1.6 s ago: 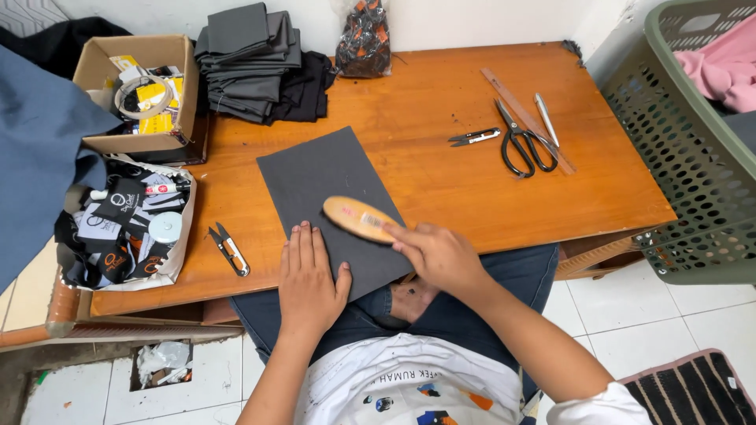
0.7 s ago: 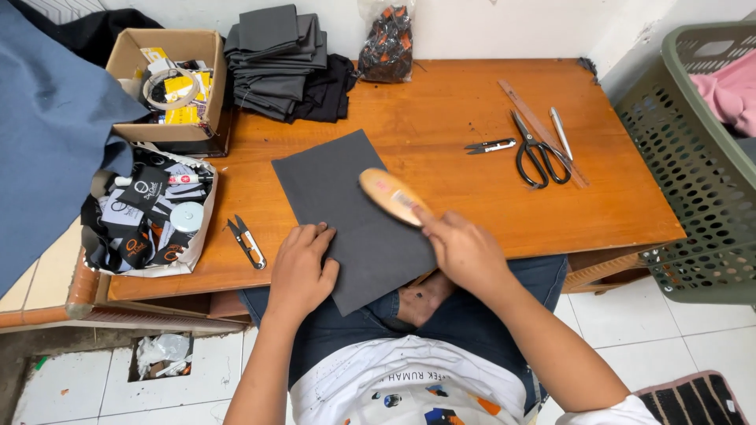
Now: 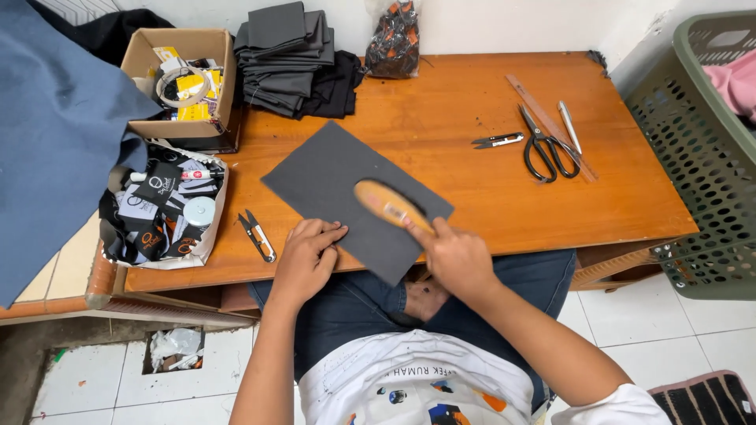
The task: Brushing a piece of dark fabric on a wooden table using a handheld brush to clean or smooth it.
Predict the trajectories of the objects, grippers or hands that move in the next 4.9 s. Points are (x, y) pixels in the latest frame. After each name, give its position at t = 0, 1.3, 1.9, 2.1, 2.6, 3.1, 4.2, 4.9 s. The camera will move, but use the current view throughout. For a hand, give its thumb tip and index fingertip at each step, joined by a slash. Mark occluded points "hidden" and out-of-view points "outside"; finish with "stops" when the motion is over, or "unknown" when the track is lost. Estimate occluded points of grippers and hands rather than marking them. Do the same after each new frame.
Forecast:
wooden hand brush: (390, 205) (465, 156) (368, 151) (393, 129) (399, 122) (513, 167) (465, 195) (561, 209)
dark gray rectangular fabric piece: (352, 207) (356, 202) (356, 214) (360, 215) (377, 221) (381, 231) (356, 205) (401, 211)
left hand: (331, 248)/(347, 234) (342, 253)/(350, 241) (349, 267)/(349, 254) (350, 266)/(350, 256) (349, 271)/(348, 259) (358, 266)/(378, 249) (332, 210)/(345, 203) (343, 234)/(330, 203)
right hand: (430, 241)/(404, 224) (485, 193)/(470, 176) (401, 181)/(381, 169) (417, 158)/(399, 146) (420, 153)/(410, 145) (532, 215)/(532, 195) (487, 238)/(484, 214) (572, 261)/(580, 230)

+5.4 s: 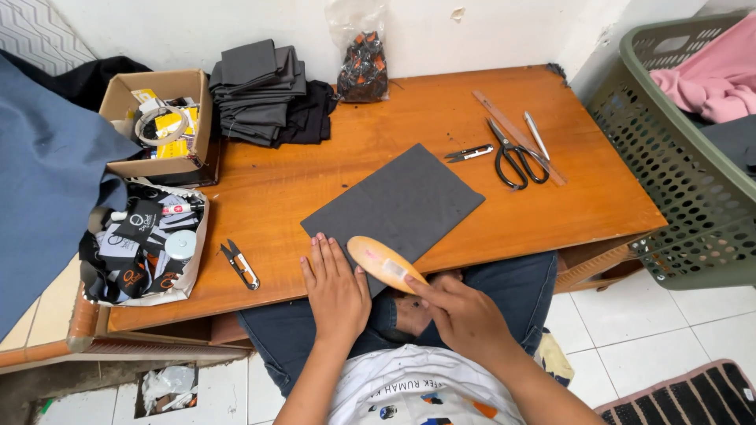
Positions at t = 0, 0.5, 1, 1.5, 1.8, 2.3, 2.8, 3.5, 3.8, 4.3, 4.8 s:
wooden hand brush: (385, 263) (505, 176) (481, 182) (405, 182) (421, 181) (387, 170) (366, 194) (433, 156) (356, 232) (340, 243) (366, 274)
dark gray rectangular fabric piece: (392, 213) (393, 220) (395, 223) (389, 230) (390, 227) (388, 229) (387, 231) (387, 226) (397, 220) stops
left hand: (359, 267)/(332, 238) (356, 269)/(332, 242) (356, 271)/(334, 243) (357, 272)/(331, 245) (360, 273)/(324, 242) (363, 309)/(341, 276) (341, 289)/(339, 274) stops
right hand: (436, 302)/(409, 279) (520, 223)/(514, 203) (499, 224)/(488, 209) (433, 213)/(422, 204) (443, 226)/(436, 209) (418, 200)/(408, 199) (402, 221)/(391, 221) (448, 198)/(438, 177) (396, 267)/(384, 258) (388, 275)/(364, 265) (417, 316)/(389, 298)

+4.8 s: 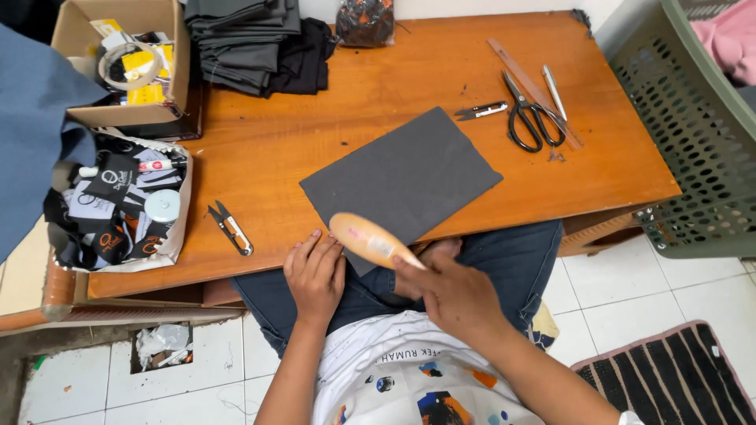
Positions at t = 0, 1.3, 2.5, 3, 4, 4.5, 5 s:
wooden hand brush: (371, 241) (562, 180) (412, 275) (401, 251) (386, 224) (390, 200) (537, 162)
right hand: (425, 286)/(396, 267) (566, 243)/(562, 213) (461, 301)/(444, 293) (443, 290)/(432, 288) (429, 274)/(408, 252) (428, 256)/(405, 230) (545, 217)/(536, 194)

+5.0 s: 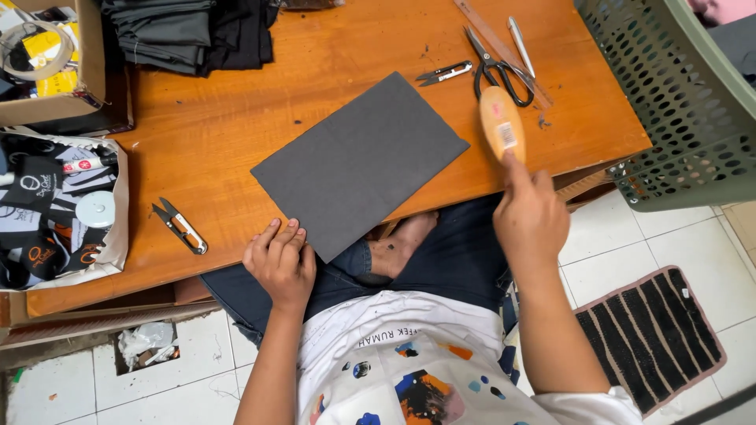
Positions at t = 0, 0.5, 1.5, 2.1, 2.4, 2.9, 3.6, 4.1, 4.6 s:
wooden hand brush: (502, 125) (494, 139) (299, 113) (313, 104) (284, 154) (305, 215) (285, 176) (548, 156) (572, 117)
dark gray rectangular fabric piece: (359, 163) (356, 163) (334, 178) (340, 174) (352, 151) (362, 162) (372, 157) (364, 171) (364, 182)
left hand: (295, 232)/(306, 236) (295, 233)/(304, 234) (293, 235)/(300, 239) (294, 238)/(300, 236) (272, 256)/(243, 234) (219, 196)/(249, 167) (301, 214)/(257, 177) (298, 214)/(256, 174) (422, 95)/(410, 89)
right hand: (514, 184)/(503, 160) (511, 191)/(499, 170) (343, 151)/(335, 152) (348, 150)/(331, 135) (332, 179)/(312, 168) (360, 236)/(340, 230) (334, 203)/(314, 192) (559, 203)/(557, 184) (570, 165)/(562, 165)

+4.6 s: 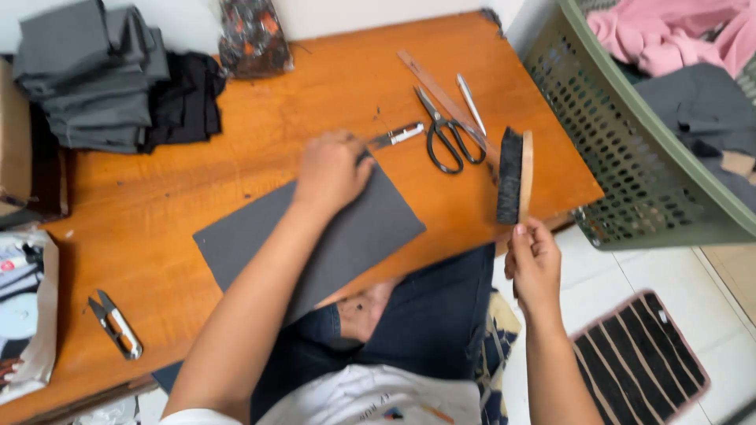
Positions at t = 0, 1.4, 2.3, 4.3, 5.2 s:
wooden hand brush: (517, 178) (518, 112) (542, 107) (472, 105) (331, 102)
black and silver thread snips: (395, 136) (118, 194) (149, 190) stops
black scissors with ruler and pen: (446, 129) (446, 129) (454, 132) hidden (175, 225)
left hand: (371, 161)/(358, 156) (185, 160)/(180, 162) (446, 142)/(494, 131) unknown
right hand: (520, 226)/(513, 225) (505, 155)/(506, 163) (517, 150)/(515, 156) (492, 143)/(489, 127) (368, 125)/(352, 115)

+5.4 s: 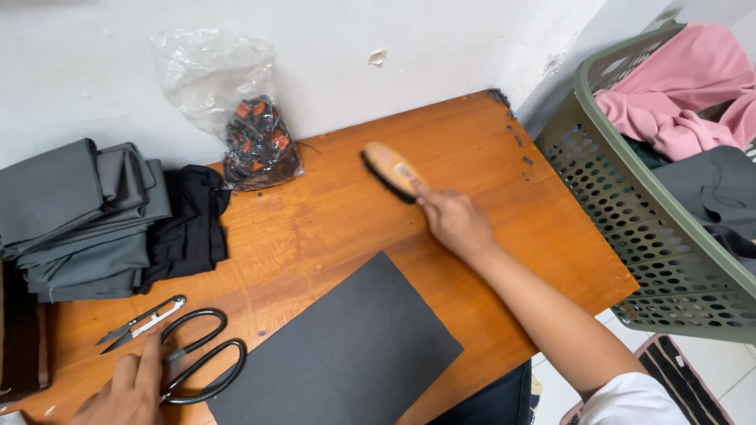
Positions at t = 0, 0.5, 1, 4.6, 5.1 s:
wooden hand brush: (395, 171) (517, 131) (315, 194) (544, 141) (539, 132)
left hand: (152, 388)/(152, 319) (154, 370)/(160, 313) (141, 376)/(156, 316) unknown
right hand: (427, 205)/(413, 184) (526, 169)/(522, 145) (361, 220)/(337, 201) (554, 182)/(544, 159) (556, 182)/(542, 152)

